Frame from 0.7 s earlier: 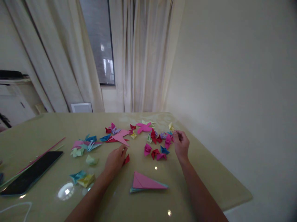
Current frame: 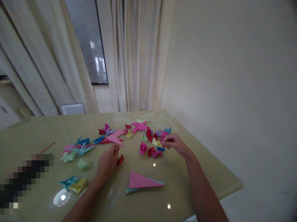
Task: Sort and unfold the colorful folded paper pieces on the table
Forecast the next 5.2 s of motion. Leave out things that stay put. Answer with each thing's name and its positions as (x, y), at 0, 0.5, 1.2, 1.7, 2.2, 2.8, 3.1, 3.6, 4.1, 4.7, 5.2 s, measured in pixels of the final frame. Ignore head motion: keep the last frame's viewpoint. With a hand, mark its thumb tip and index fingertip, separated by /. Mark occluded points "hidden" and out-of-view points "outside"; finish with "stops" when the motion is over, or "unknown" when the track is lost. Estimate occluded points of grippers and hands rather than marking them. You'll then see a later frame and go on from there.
yellow origami piece: (157, 142) (152, 163) (152, 163) (152, 163) (152, 163) (146, 159) (146, 157) (146, 155) (146, 153) (145, 155) (144, 156)
magenta origami piece: (143, 149) (143, 149) (161, 136) hidden hidden hidden hidden hidden hidden hidden hidden
red origami piece: (120, 160) (120, 160) (120, 160) (123, 157) (140, 150) (139, 151) stops
pale green origami piece: (84, 164) (84, 164) (84, 164) (84, 164) (84, 164) (106, 164) (116, 164) (121, 157) (130, 150) (146, 145) (157, 141)
yellow origami piece: (79, 186) (79, 186) (79, 186) (79, 186) (79, 186) (79, 186) (79, 186) (79, 186) (79, 186) (79, 186) (104, 162)
left hand: (117, 146)/(119, 149) (119, 147)/(119, 150) (121, 147)/(123, 151) (123, 147)/(125, 149) (121, 149)/(124, 147) (105, 153)/(106, 149) (116, 147)/(117, 149) (127, 159)/(127, 153) (135, 151)/(134, 143) (135, 151)/(136, 141) unknown
right hand: (162, 142)/(162, 144) (144, 149)/(145, 147) (160, 135)/(158, 141) (149, 142)/(147, 147) (143, 165)/(141, 144) (141, 154)/(141, 142) (140, 157)/(138, 146) (138, 158)/(136, 148) (138, 154)/(138, 148) (135, 155)/(135, 157) (159, 142)/(158, 143)

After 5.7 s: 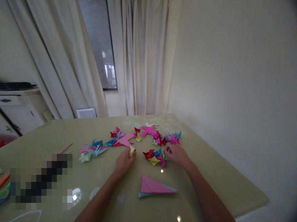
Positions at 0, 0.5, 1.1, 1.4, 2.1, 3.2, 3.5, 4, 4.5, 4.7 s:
yellow origami piece: (132, 150) (145, 160) (151, 160) (153, 160) (157, 159) stops
light blue origami piece: hidden hidden (139, 168) (144, 169) (157, 142) (158, 149) stops
light blue paper crane: (99, 150) (99, 150) (99, 150) (99, 150) hidden (147, 158) (166, 138) (163, 147) (165, 146) (165, 146)
pale green paper crane: (85, 157) (85, 157) (85, 157) (85, 157) (85, 157) (85, 157) (95, 152) (112, 143) (145, 157) (151, 159)
left hand: (134, 154)/(134, 153) (142, 164)/(145, 157) (136, 151)/(142, 148) (138, 156)/(143, 150) (104, 150)/(105, 146) (134, 149)/(136, 144) (99, 147)/(94, 142) (115, 144)/(111, 138) (146, 161)/(145, 152) (147, 163)/(149, 155)
right hand: (164, 151)/(165, 153) (149, 155)/(148, 156) (146, 161)/(145, 157) (142, 173)/(142, 169) (161, 144)/(161, 146) (151, 156)/(151, 158) (170, 137)/(168, 138) (168, 139)/(166, 139) (148, 161)/(146, 153) (147, 162)/(145, 159)

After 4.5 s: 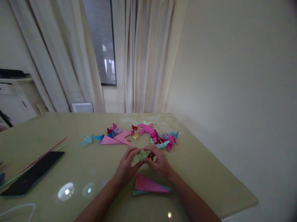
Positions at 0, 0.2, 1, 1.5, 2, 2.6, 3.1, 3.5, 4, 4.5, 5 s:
light blue origami piece: (154, 150) (154, 150) (154, 150) (154, 150) (154, 150) (154, 150) (154, 150) (157, 152) (157, 154) (152, 158) (152, 158)
pale green paper crane: (142, 155) (148, 158) (179, 138) (173, 134) hidden hidden hidden hidden hidden hidden hidden
light blue paper crane: (88, 140) (88, 140) (88, 140) (97, 139) (141, 153) (163, 139) (174, 134) (169, 134) stops
dark blue paper crane: (99, 138) (99, 138) (99, 138) (99, 138) (99, 138) (99, 138) (99, 138) (99, 138) (99, 138) (101, 141) (119, 144)
left hand: (142, 159)/(141, 150) (143, 161)/(146, 153) (106, 140)/(102, 134) (96, 139)/(94, 136) (138, 154)/(141, 147) (104, 139)/(103, 133) (109, 138)/(109, 134) (156, 154)/(159, 149) (155, 152)/(157, 147) (100, 141)/(98, 138) (117, 136)/(121, 139)
right hand: (144, 160)/(143, 151) (143, 161)/(142, 157) (181, 134)/(182, 137) (173, 134)/(173, 133) (146, 153)/(146, 146) (164, 139)/(164, 140) (177, 132)/(177, 133) (168, 139)/(168, 144) (160, 149)/(161, 154) (154, 150)/(153, 155) (149, 153)/(147, 149)

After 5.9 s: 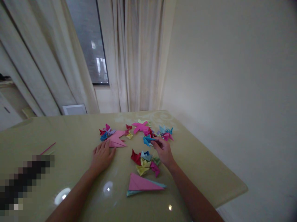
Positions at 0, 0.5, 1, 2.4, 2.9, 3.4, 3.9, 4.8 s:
dark blue paper crane: (148, 141) (164, 131) (158, 131) (152, 135) stops
pink paper airplane: (116, 144) (115, 147) (117, 142) (146, 165) (126, 186) (124, 197) stops
pink paper airplane: (116, 139) (116, 139) hidden (115, 144) (116, 140) (116, 143) (126, 163) (129, 187)
pink paper airplane: (120, 133) (120, 133) (120, 133) (120, 133) (120, 136) (119, 138) (119, 141) (114, 132)
left hand: (113, 147)/(110, 140) (117, 148)/(113, 145) (115, 147)/(114, 141) (112, 147)/(109, 145) (112, 145)/(112, 146) (109, 144)/(109, 152) (113, 144)/(115, 140) (104, 140)/(107, 141)
right hand: (151, 141)/(150, 141) (166, 132)/(166, 132) (161, 134)/(162, 130) (157, 161)/(160, 150) (137, 188)/(134, 186) (129, 171)/(129, 158) (141, 166)/(140, 163) (150, 180)/(146, 174)

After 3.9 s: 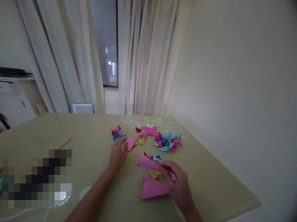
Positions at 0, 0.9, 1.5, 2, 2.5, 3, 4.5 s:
pink paper airplane: (149, 163) (152, 186) (153, 188) (153, 188) hidden hidden hidden
pink paper airplane: (131, 143) (127, 133) (167, 168) (156, 180) (153, 183) hidden hidden
pink paper airplane: hidden hidden (148, 162) (142, 149) (142, 150) (167, 183) (155, 183)
left hand: (127, 145)/(129, 142) (120, 140)/(121, 142) (140, 157)/(143, 156) (133, 149)/(134, 149) (134, 150)/(135, 149) (160, 188)/(158, 175) (128, 150)/(123, 150)
right hand: (159, 168)/(157, 166) (165, 183)/(162, 177) (182, 178)/(182, 176) (173, 186)/(170, 185) (170, 186)/(164, 184) (169, 190)/(166, 180) (172, 187)/(163, 181)

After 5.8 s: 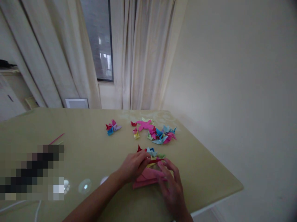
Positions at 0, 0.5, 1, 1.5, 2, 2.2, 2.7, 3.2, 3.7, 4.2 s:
red paper airplane: (154, 161) (144, 172) (147, 173) (152, 180) (157, 181) (150, 176) stops
yellow origami piece: (136, 136) (136, 136) (136, 136) (136, 136) (136, 136) (136, 136) (136, 136) (138, 136) (138, 145) (139, 156)
left hand: (149, 158)/(150, 159) (151, 156)/(148, 160) (148, 161)/(145, 167) (153, 188)/(153, 178) (154, 193)/(152, 178) (152, 176)/(151, 167) (154, 164)/(154, 145) (137, 134)/(137, 127) (145, 143)/(146, 140) (151, 138)/(151, 128)
right hand: (162, 175)/(160, 164) (163, 175)/(158, 171) (165, 177)/(160, 174) (154, 185)/(155, 178) (158, 168)/(154, 168) (162, 149)/(159, 155) (174, 126)/(172, 125) (178, 127)/(178, 125) (175, 126)/(174, 125) (168, 126)/(167, 124)

